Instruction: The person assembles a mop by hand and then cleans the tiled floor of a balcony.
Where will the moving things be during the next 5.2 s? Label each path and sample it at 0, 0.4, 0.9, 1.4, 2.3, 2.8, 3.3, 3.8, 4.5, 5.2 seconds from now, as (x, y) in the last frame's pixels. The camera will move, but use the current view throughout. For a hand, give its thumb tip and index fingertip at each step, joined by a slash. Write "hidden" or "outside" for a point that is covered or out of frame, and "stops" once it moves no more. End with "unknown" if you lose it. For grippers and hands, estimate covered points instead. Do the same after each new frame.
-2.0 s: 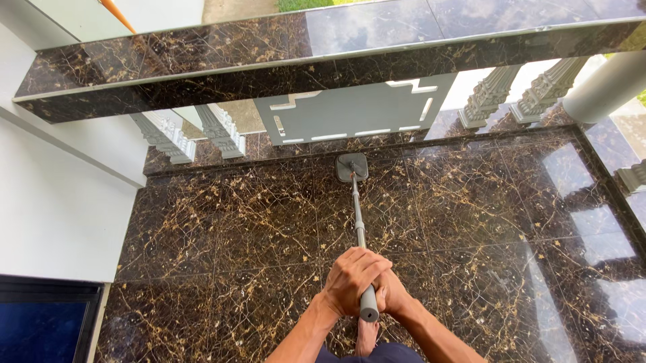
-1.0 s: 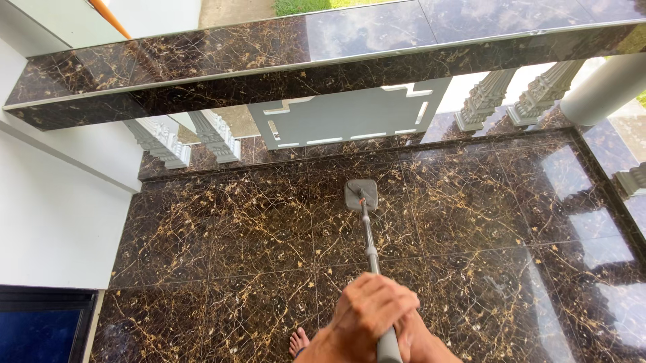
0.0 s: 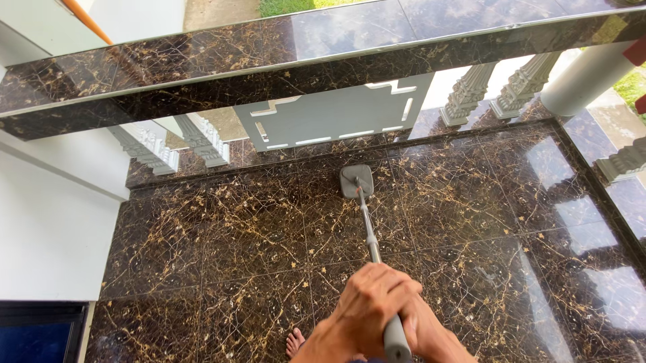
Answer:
grey flat mop with metal handle: (369, 231) (371, 239) (365, 213) (377, 233) (379, 233) (377, 200) (386, 191) (397, 192) (387, 182) (397, 213)
left hand: (415, 310)/(415, 288) (424, 325)/(419, 306) (390, 288)/(386, 262) (403, 317)/(406, 292) (401, 322)/(407, 295) (398, 260)/(403, 238) (414, 242)/(419, 223) (442, 264)/(445, 234) (420, 233)/(422, 216) (455, 248)/(454, 242)
right hand: (385, 318)/(381, 305) (384, 315)/(383, 296) (365, 288)/(358, 276) (379, 313)/(374, 302) (378, 322)/(372, 304) (381, 270)/(366, 255) (393, 247)/(378, 226) (410, 260)/(395, 238) (397, 260)/(388, 253) (414, 278)/(406, 269)

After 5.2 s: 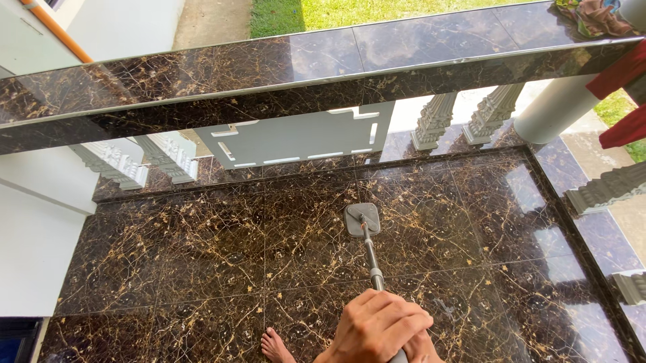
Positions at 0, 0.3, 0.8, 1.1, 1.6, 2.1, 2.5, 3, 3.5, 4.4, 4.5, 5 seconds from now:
grey flat mop with metal handle: (373, 262) (374, 242) (375, 242) (382, 260) (381, 242) (380, 234) (378, 250) (378, 218) (376, 209) (384, 309) (383, 308) (392, 262)
left hand: (422, 330)/(423, 321) (413, 313)/(414, 292) (398, 332)/(403, 306) (434, 340)/(436, 326) (420, 323)/(426, 308) (407, 320)/(414, 299) (433, 332)/(430, 309) (416, 290)/(418, 267) (396, 264)/(406, 245) outside outside (439, 362)/(456, 356)
right hand: (393, 327)/(387, 315) (389, 318)/(383, 301) (377, 321)/(373, 310) (410, 334)/(394, 312) (395, 327)/(394, 312) (383, 326)/(379, 316) (394, 322)/(388, 307) (392, 295)/(386, 282) (377, 273)/(369, 255) outside/(392, 352) outside/(386, 353) (397, 336)/(390, 311)

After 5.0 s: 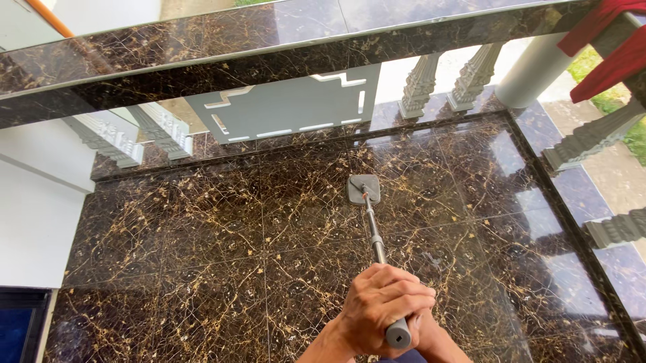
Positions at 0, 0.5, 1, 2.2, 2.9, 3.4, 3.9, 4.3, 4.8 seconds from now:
grey flat mop with metal handle: (374, 231) (382, 200) (397, 193) (406, 186) (423, 198) (418, 189) (414, 190) (428, 199) (424, 203)
left hand: (415, 310)/(430, 302) (407, 267)/(413, 253) (442, 264)/(443, 246) (441, 252)/(445, 236) (485, 266)/(478, 251) (464, 251)/(466, 237) (447, 259)/(452, 245) (479, 272)/(480, 263) (490, 261)/(494, 250)
right hand: (380, 303)/(373, 282) (380, 281)/(374, 271) (407, 276)/(404, 270) (408, 254)/(399, 242) (457, 278)/(434, 271) (422, 256)/(411, 254) (419, 261)/(411, 258) (450, 278)/(436, 267) (429, 276)/(423, 271)

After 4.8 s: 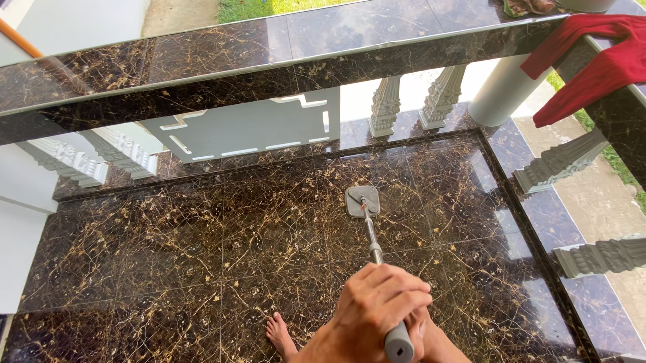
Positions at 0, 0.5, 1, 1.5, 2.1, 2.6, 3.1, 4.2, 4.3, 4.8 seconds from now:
grey flat mop with metal handle: (372, 239) (373, 221) (371, 224) (377, 250) (371, 211) (373, 211) (384, 239) (379, 203) stops
left hand: (417, 313)/(422, 302) (391, 292)/(402, 278) (390, 310)/(400, 291) (430, 345)/(426, 330) (386, 266)/(394, 253) (395, 275)/(403, 263) (422, 314)/(429, 299) (395, 267)/(404, 248) (397, 273)/(407, 253) (396, 252)/(405, 238)
right hand: (383, 313)/(378, 307) (373, 294)/(372, 289) (378, 311)/(378, 306) (393, 325)/(385, 312) (364, 270)/(363, 261) (368, 261)/(364, 250) (384, 273)/(383, 269) (374, 270)/(370, 258) (374, 274)/(368, 257) (374, 257)/(369, 242)

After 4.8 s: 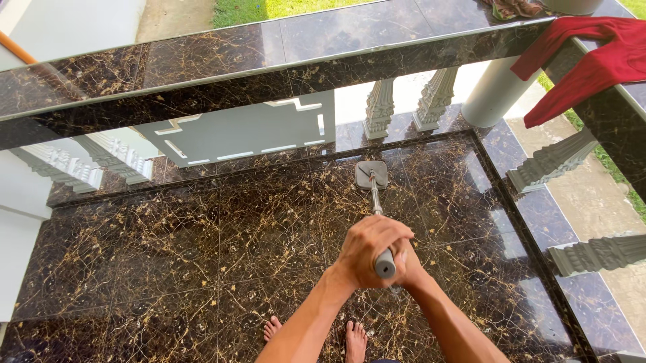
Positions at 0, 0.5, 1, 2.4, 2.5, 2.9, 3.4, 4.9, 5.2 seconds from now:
grey flat mop with metal handle: (376, 203) (383, 200) (381, 243) (385, 251) (388, 254) (387, 249) (398, 213) (415, 201) (427, 216)
left hand: (398, 252)/(407, 238) (395, 250)/(404, 237) (408, 329)/(419, 305) (423, 341)/(431, 312) (435, 351)/(435, 332) (414, 340)/(418, 333) (422, 281)/(428, 267) (441, 269)/(444, 257) (477, 300)/(481, 285)
right hand: (375, 256)/(369, 241) (371, 249)/(370, 238) (395, 271)/(386, 263) (392, 322)/(390, 291) (394, 325)/(393, 296) (388, 305)/(387, 281) (393, 283)/(389, 274) (405, 274)/(402, 269) (429, 294)/(425, 286)

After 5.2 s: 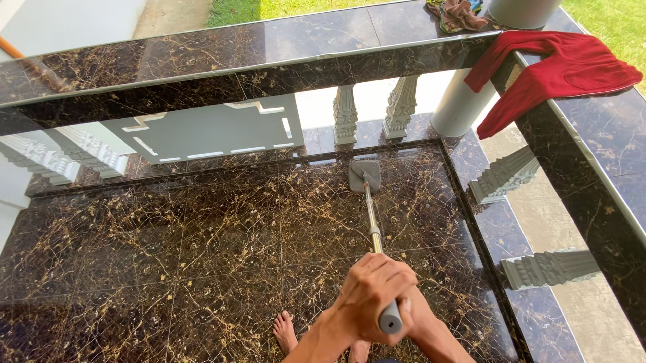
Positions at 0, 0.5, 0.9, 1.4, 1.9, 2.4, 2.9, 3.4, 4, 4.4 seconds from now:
grey flat mop with metal handle: (372, 222) (374, 235) (374, 201) (380, 207) (381, 220) (384, 202) (382, 226) (385, 242) (387, 223) (395, 226)
left hand: (398, 304)/(404, 289) (408, 309)/(415, 300) (386, 263)/(393, 252) (400, 277)/(409, 261) (407, 281)/(413, 273) (393, 266)/(402, 252) (404, 297)/(413, 280) (411, 321)/(420, 311) (394, 303)/(404, 288) (417, 312)/(428, 292)
right hand: (377, 299)/(375, 291) (379, 299)/(377, 296) (373, 271)/(375, 271) (375, 277)/(372, 264) (375, 266)/(369, 262) (372, 265)/(371, 258) (375, 294)/(374, 278) (381, 297)/(379, 278) (372, 296)/(370, 285) (385, 301)/(382, 287)

